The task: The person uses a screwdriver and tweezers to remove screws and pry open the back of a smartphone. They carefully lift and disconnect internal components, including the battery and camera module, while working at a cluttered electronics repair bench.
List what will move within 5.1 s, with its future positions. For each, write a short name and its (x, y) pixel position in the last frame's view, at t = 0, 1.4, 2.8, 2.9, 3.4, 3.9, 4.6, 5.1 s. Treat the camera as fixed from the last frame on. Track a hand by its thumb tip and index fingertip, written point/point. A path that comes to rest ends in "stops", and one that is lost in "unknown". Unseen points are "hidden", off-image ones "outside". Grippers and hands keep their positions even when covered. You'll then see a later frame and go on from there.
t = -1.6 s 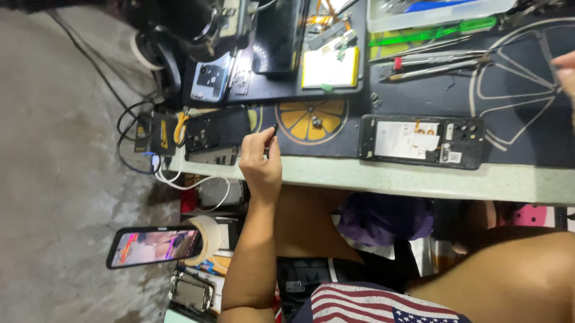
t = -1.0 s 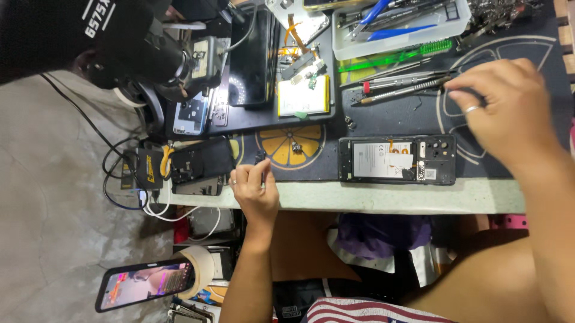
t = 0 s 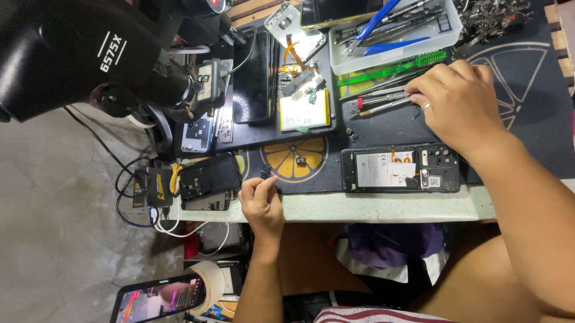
opened black smartphone with exposed battery: (400, 169) (400, 169) (383, 187) (384, 188) (410, 184) (416, 153) (422, 142) (416, 147)
silver screwdriver with red cap: (392, 97) (393, 75) (297, 193) (303, 191) (274, 182) (277, 176) (309, 175) (312, 174)
left hand: (273, 184)/(274, 177) (270, 185)/(272, 178) (300, 189)/(301, 177) (307, 186)/(309, 175) (280, 173)/(277, 167) (280, 167)/(275, 160) (305, 173)/(309, 161) (313, 170)/(310, 166)
right hand: (411, 98)/(414, 94) (419, 80)/(415, 84) (398, 210)/(407, 159) (398, 213)/(410, 159) (422, 186)/(417, 173) (437, 171)/(431, 169) (426, 156)/(421, 152) (426, 149)/(421, 146)

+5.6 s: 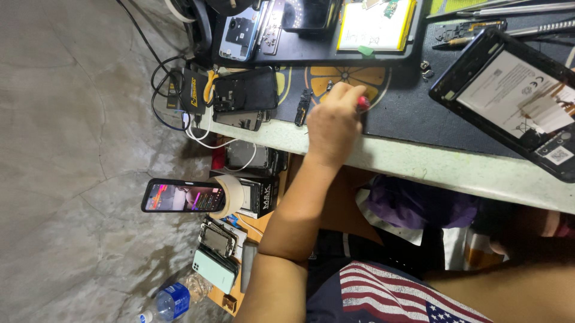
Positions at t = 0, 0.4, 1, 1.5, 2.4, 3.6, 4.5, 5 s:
opened black smartphone with exposed battery: (512, 103) (506, 76) (441, 122) (451, 137) (463, 134) (468, 140) (453, 148) (446, 140)
silver screwdriver with red cap: (362, 103) (340, 102) (329, 117) (357, 103) (341, 120) (363, 124) (286, 95) (297, 102)
left hand: (356, 101)/(363, 89) (360, 97)/(360, 90) (367, 125)/(377, 113) (383, 104)/(385, 86) (357, 123)/(332, 101) (388, 126)/(342, 110) (287, 117)/(285, 102) (296, 117)/(291, 106)
right hand: (518, 96)/(510, 90) (485, 102)/(474, 94) (480, 187)/(462, 166) (456, 181)/(467, 106) (465, 172)/(483, 106) (463, 175)/(487, 109) (439, 164)/(501, 143) (426, 157)/(487, 139)

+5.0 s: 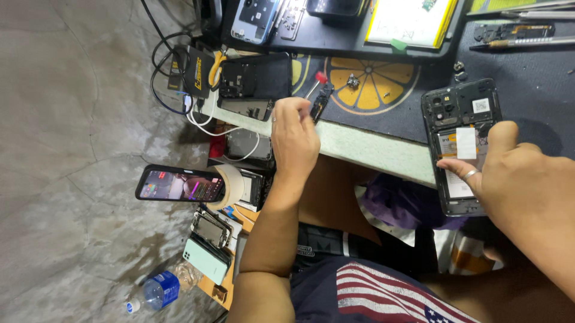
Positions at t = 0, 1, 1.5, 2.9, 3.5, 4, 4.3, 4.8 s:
opened black smartphone with exposed battery: (465, 148) (449, 153) stops
silver screwdriver with red cap: (310, 93) (315, 60) (318, 60) hidden hidden hidden outside outside
thin metal pry tool: (546, 14) (546, 14) (546, 14) (546, 14) (546, 14) outside (543, 39) (412, 36)
small black plastic phone part: (321, 101) (315, 45) (323, 40) (315, 44) stops
left hand: (308, 109)/(303, 97) (303, 61)/(313, 42) (302, 60)/(314, 39) (529, 11)/(528, 5) outside outside outside (440, 49)/(435, 24)
right hand: (442, 164)/(510, 152) (474, 212)/(469, 132) (458, 216)/(435, 148) unknown

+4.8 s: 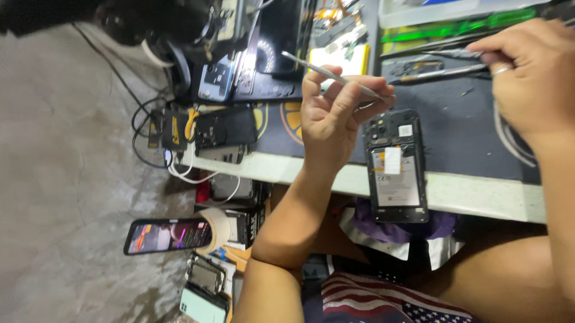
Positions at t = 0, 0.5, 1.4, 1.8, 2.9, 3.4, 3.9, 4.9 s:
opened black smartphone with exposed battery: (396, 166) (396, 166) (386, 162) (384, 162) (386, 164) (387, 163) (388, 163) (385, 174)
silver screwdriver with red cap: (463, 54) (444, 62) hidden hidden hidden hidden hidden hidden
thin metal pry tool: (338, 78) (350, 194) (323, 184) (338, 194) (349, 176) (352, 175) (343, 163) (353, 181)
left hand: (350, 87)/(342, 70) (362, 199)/(344, 185) (335, 178)/(328, 172) (344, 181)/(342, 173) (354, 158)/(353, 147) (357, 155)/(356, 146) (354, 145)/(350, 141) (357, 160)/(355, 156)
right hand: (480, 56)/(474, 49) (391, 204)/(382, 187) (391, 225)/(363, 172) (386, 222)/(364, 168) (388, 224)/(370, 168) (393, 225)/(369, 169) (395, 226)/(371, 172) (374, 208)/(365, 153)

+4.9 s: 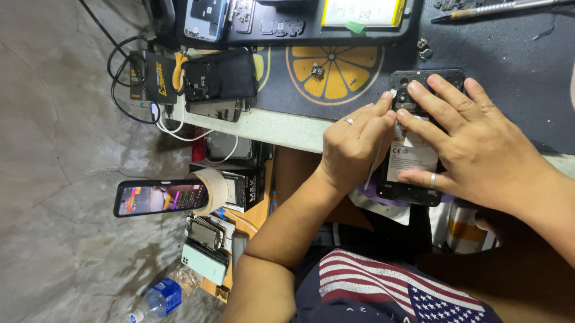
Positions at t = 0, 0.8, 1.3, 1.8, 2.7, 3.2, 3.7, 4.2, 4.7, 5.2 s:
thin metal pry tool: (379, 144) (381, 140) (371, 138) (380, 137) (378, 137) (367, 135) (381, 140) (354, 121) (381, 141) (376, 125)
left hand: (390, 120)/(389, 115) (394, 113)/(390, 113) (385, 115)/(382, 112) (393, 110)/(389, 112) (392, 112)/(391, 107) (385, 111)/(384, 111) (392, 113)/(396, 104) (388, 101)/(383, 95) (393, 112)/(397, 104) (392, 93)/(391, 82)

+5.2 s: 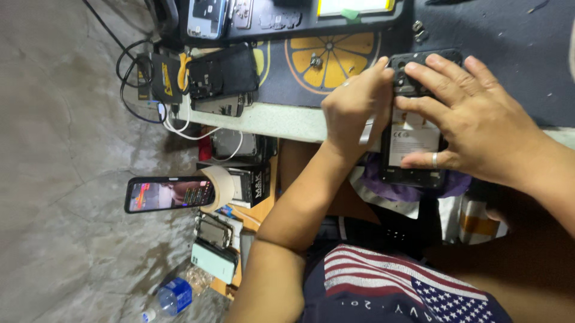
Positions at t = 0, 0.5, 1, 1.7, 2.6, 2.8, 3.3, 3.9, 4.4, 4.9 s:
opened black smartphone with exposed battery: (421, 118) (419, 128) (420, 129) (420, 128) (422, 128) (422, 128) (422, 130) (421, 129) (422, 128) (421, 124)
thin metal pry tool: (373, 112) (353, 124) (366, 139) (359, 128) (376, 138) (377, 135) (374, 136) (368, 127) (370, 135) (376, 124)
left hand: (387, 80)/(385, 69) (373, 108)/(369, 101) (384, 116)/(381, 114) (382, 110)/(375, 107) (392, 108)/(385, 112) (392, 104)/(384, 108) (392, 104)/(385, 108) (391, 97)/(387, 92) stops
right hand: (406, 165)/(403, 101) (409, 175)/(399, 111) (411, 175)/(397, 112) (411, 176)/(401, 113) (413, 176)/(402, 113) (413, 176)/(402, 113) (414, 176)/(403, 113) (412, 174)/(404, 111) stops

